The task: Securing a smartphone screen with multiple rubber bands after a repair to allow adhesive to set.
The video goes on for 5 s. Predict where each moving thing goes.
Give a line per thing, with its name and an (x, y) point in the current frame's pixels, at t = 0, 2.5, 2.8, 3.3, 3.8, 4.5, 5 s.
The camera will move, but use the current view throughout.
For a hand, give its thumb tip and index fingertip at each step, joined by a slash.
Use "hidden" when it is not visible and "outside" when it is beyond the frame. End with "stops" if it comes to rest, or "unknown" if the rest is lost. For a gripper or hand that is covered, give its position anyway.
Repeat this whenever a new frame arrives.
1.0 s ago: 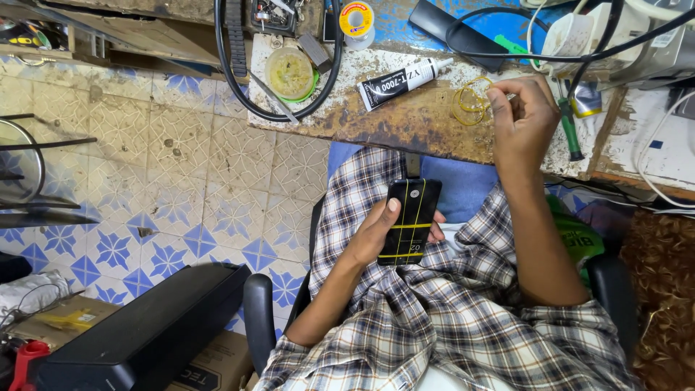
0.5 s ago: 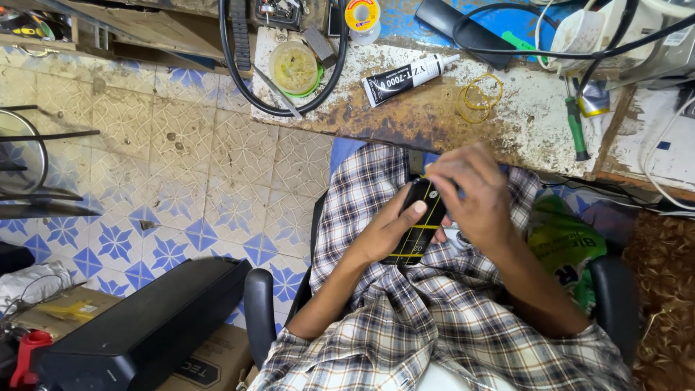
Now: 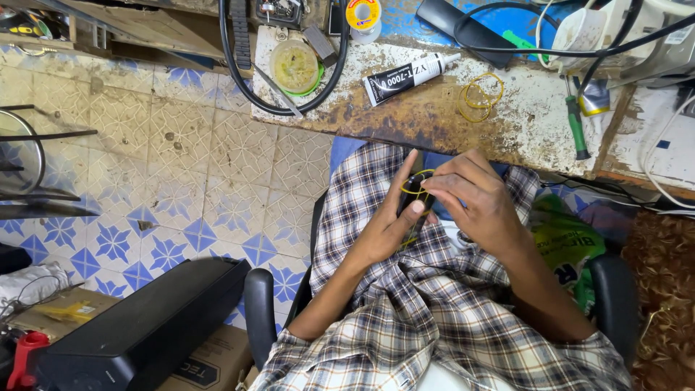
black smartphone wrapped in rubber bands: (414, 211) (418, 228) (424, 233) (470, 244) (473, 275) (411, 218) (423, 211)
yellow rubber band: (418, 181) (523, 212) (495, 225) (474, 243) (461, 242) (525, 180) (533, 183)
left hand: (420, 200)/(413, 151) (424, 221)/(442, 207) (438, 241)/(449, 237) (466, 263)/(471, 238) (476, 288)/(485, 265) (422, 201)/(440, 193) (442, 187)/(448, 189)
right hand: (430, 186)/(425, 182) (671, 187)/(632, 228) (603, 222)/(549, 173) (485, 283)/(443, 193) (419, 224)/(413, 217) outside/(690, 193) (686, 190)/(669, 189)

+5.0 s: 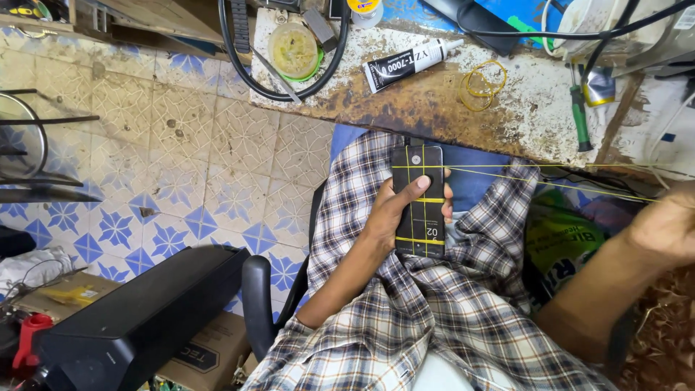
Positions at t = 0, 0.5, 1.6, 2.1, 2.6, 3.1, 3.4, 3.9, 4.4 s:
black smartphone wrapped in rubber bands: (419, 201) (411, 202) (413, 234) (394, 199) (410, 204) (415, 207) (418, 219) (472, 237) (479, 257)
yellow rubber band: (532, 176) (524, 188) (436, 216) (482, 177) (503, 179) (475, 185) (479, 202) (467, 235) (457, 236)
left hand: (438, 177)/(445, 180) (423, 188)/(435, 186) (433, 241)/(440, 233) (406, 183)/(414, 178) (424, 189)/(433, 186) (438, 210)/(443, 199) (445, 235)/(436, 195) (467, 255)/(459, 237) (468, 274)/(467, 259)
right hand: (686, 186)/(669, 184) (666, 176)/(621, 152) (453, 212)/(447, 220) (631, 173)/(599, 220) (650, 193)/(686, 175) (567, 204)/(521, 142) (542, 224)/(501, 156) (460, 277)/(436, 175) (433, 230)/(463, 242)

